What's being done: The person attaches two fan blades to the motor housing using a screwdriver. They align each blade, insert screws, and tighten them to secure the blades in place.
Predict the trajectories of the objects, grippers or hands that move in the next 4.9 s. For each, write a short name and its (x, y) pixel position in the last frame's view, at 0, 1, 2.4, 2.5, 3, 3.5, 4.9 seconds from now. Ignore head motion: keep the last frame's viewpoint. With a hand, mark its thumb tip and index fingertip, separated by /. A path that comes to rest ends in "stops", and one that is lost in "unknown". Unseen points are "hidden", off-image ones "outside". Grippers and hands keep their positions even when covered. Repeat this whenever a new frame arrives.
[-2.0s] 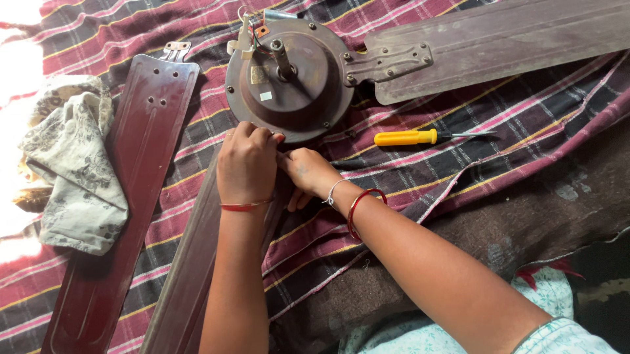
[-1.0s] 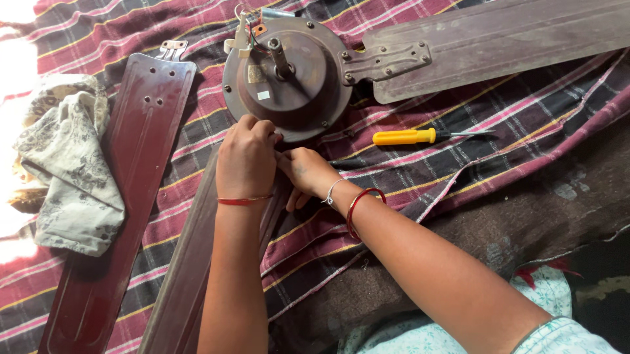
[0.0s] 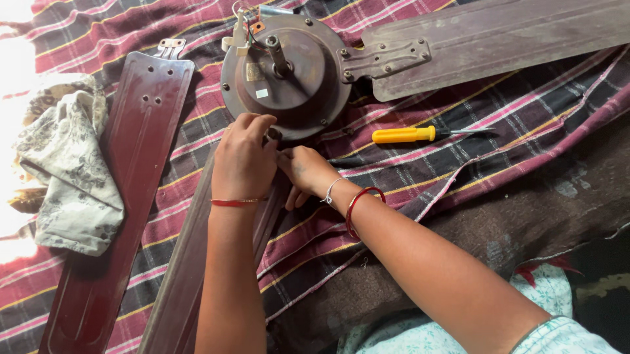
left hand: (274, 141)/(273, 122) (275, 133)/(269, 132) (270, 142)/(274, 127) (271, 139)/(270, 125) (269, 139)/(272, 129) (274, 133)/(267, 130) (279, 126)/(263, 128)

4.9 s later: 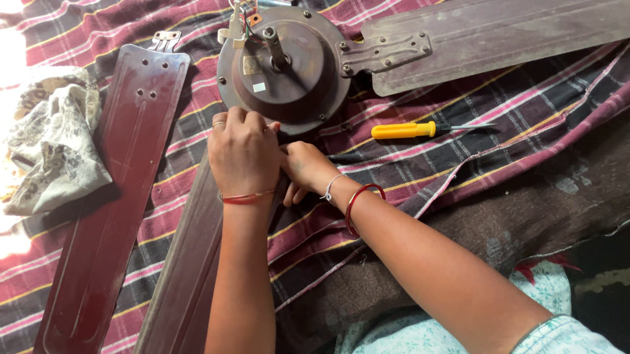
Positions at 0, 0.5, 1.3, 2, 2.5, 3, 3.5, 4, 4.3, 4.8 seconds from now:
left hand: (277, 124)/(260, 126) (268, 134)/(271, 128) (271, 131)/(266, 128) (273, 129)/(265, 126) (273, 131)/(275, 126) (350, 128)/(350, 129) (350, 126)/(350, 124) (232, 118)/(235, 114) (240, 118)/(242, 116) (242, 119)/(233, 121)

